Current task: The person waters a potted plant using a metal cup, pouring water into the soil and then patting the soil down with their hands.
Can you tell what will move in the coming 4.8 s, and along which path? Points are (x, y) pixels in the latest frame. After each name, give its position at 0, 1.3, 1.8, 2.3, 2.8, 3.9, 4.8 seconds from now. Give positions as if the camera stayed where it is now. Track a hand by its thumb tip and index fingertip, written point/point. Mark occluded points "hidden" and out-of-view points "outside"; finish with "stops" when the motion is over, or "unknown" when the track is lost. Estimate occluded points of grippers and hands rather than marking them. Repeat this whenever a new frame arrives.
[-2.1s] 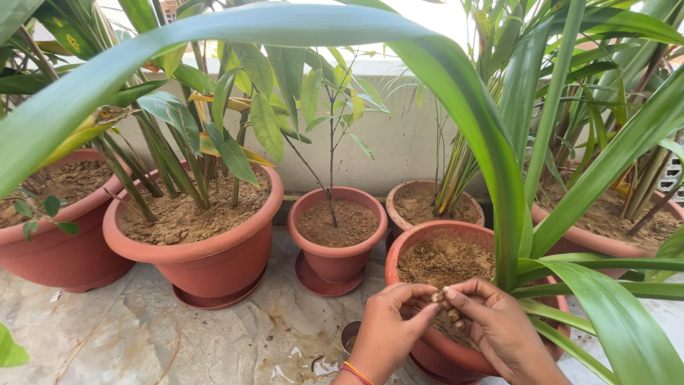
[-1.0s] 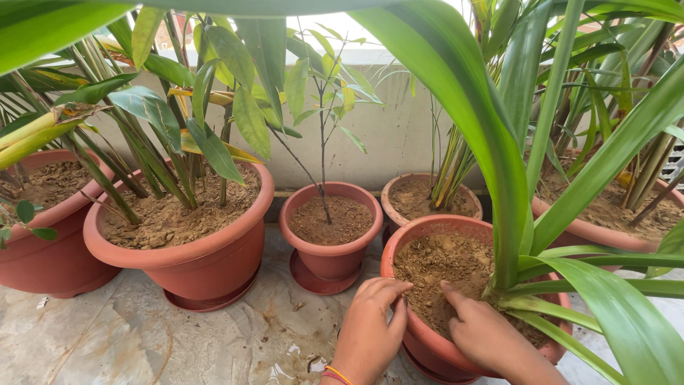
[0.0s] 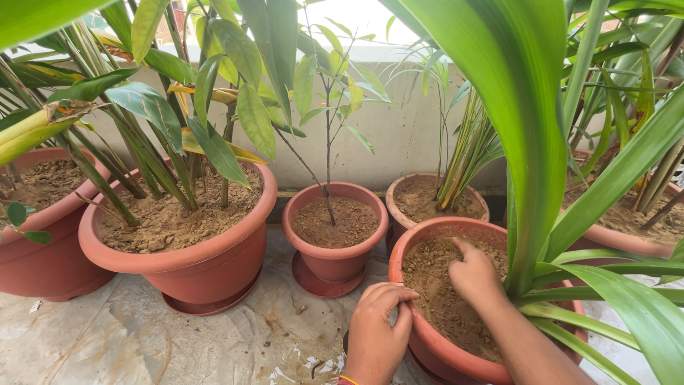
left hand: (405, 304)/(412, 295) (407, 304)/(413, 297) (407, 306)/(414, 298) (428, 297)/(426, 284) (359, 276)/(357, 250) (435, 310)/(430, 284) (446, 298)/(440, 267)
right hand: (458, 263)/(456, 235) (454, 312)/(422, 289) (430, 310)/(425, 294) (439, 294)/(432, 285) (470, 295)/(456, 289) (482, 330)/(459, 302) (450, 307)/(441, 271)

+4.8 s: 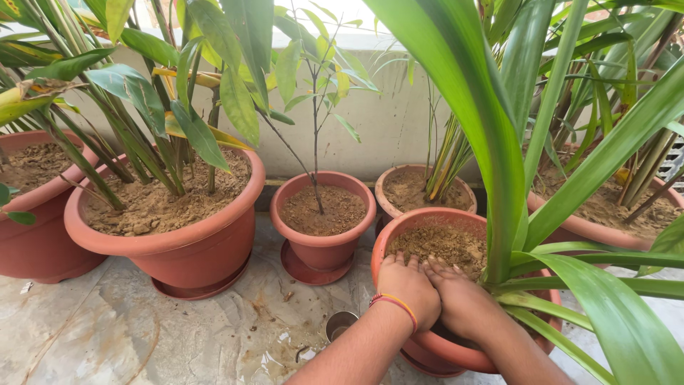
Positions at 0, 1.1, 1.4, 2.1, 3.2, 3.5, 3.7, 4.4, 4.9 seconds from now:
left hand: (426, 289)/(422, 259) (423, 268)/(409, 248) (419, 273)/(409, 242) (418, 271)/(409, 242) (418, 255)/(407, 235) (418, 255)/(409, 240) (418, 255)/(409, 240) (427, 299)/(417, 271) (361, 299)/(364, 274)
right hand: (431, 298)/(424, 263) (425, 268)/(429, 241) (421, 255)/(426, 233) (411, 275)/(410, 242) (406, 297)/(401, 274) (409, 294)/(401, 279) (408, 303)/(402, 284) (443, 309)/(440, 276) (428, 303)/(414, 286)

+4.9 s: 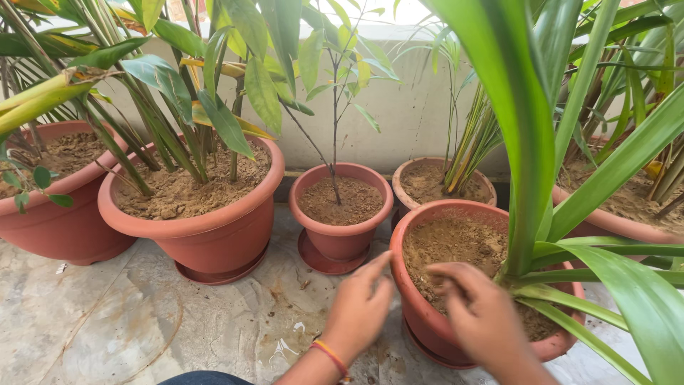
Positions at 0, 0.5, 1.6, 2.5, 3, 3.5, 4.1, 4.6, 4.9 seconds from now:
small metal cup: hidden (340, 337) (356, 316) stops
left hand: (381, 284)/(383, 260) (322, 297)/(332, 310) (351, 264)/(350, 252) (428, 293)/(417, 266) (434, 298)/(429, 288) (439, 298)/(424, 276) (443, 305)/(438, 292) (450, 277)/(443, 250) (453, 282)/(448, 252)
right hand: (448, 290)/(435, 273) (359, 334)/(361, 331) (445, 241)/(440, 233) (446, 303)/(439, 283) (450, 309)/(447, 286) (456, 310)/(463, 297) (465, 292)/(469, 311) (461, 298)/(465, 308) (462, 299)/(467, 308)

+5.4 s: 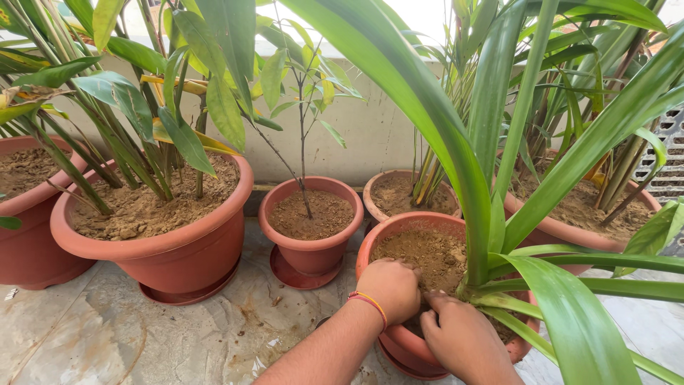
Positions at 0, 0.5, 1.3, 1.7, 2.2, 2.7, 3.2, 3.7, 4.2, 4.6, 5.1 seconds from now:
small metal cup: (324, 332) (324, 332) (317, 341) (312, 336) (304, 329) stops
left hand: (420, 288)/(415, 281) (414, 286)/(419, 284) (296, 310)/(310, 317) (293, 313)/(304, 329) (291, 304)/(308, 315) (341, 290)/(350, 275) (347, 298)/(350, 275) (347, 301)/(347, 279) (349, 308)/(346, 279) stops
right hand: (431, 314)/(431, 309) (442, 311)/(430, 290) (326, 331)/(321, 325) (334, 353)/(330, 346) (322, 297)/(314, 291) (392, 284)/(386, 278) (387, 307)/(382, 291) (411, 314)/(409, 304) (420, 307)/(424, 312) (421, 297)/(420, 277) (413, 305)/(420, 282)

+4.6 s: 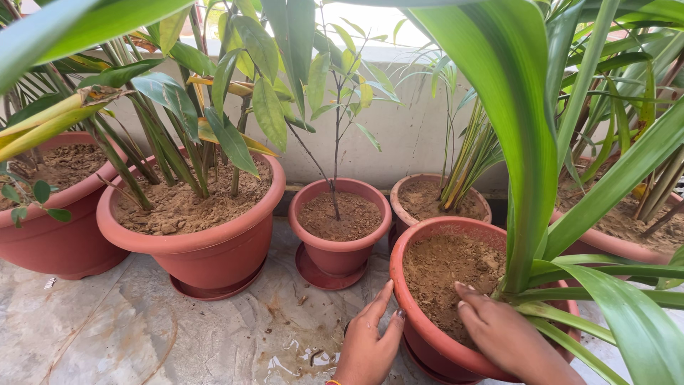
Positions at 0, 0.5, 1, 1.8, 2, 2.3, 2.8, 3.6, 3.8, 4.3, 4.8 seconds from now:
left hand: (399, 314)/(389, 282) (397, 316)/(386, 281) (394, 315)/(386, 281) (402, 314)/(389, 281) (401, 314)/(388, 282) (401, 314)/(388, 281) (402, 315)/(389, 282) (395, 312)/(385, 281) (395, 314)/(385, 280) (396, 313)/(385, 282) (349, 291)/(352, 289)
right hand: (465, 305)/(461, 284) (453, 312)/(458, 289) (445, 264)/(471, 250) (436, 275)/(450, 256) (437, 265)/(449, 249) (431, 272)/(437, 251) (418, 275)/(418, 251) (431, 297)/(413, 281) (430, 304)/(411, 288) (441, 313)/(424, 284) (423, 302)/(415, 284)

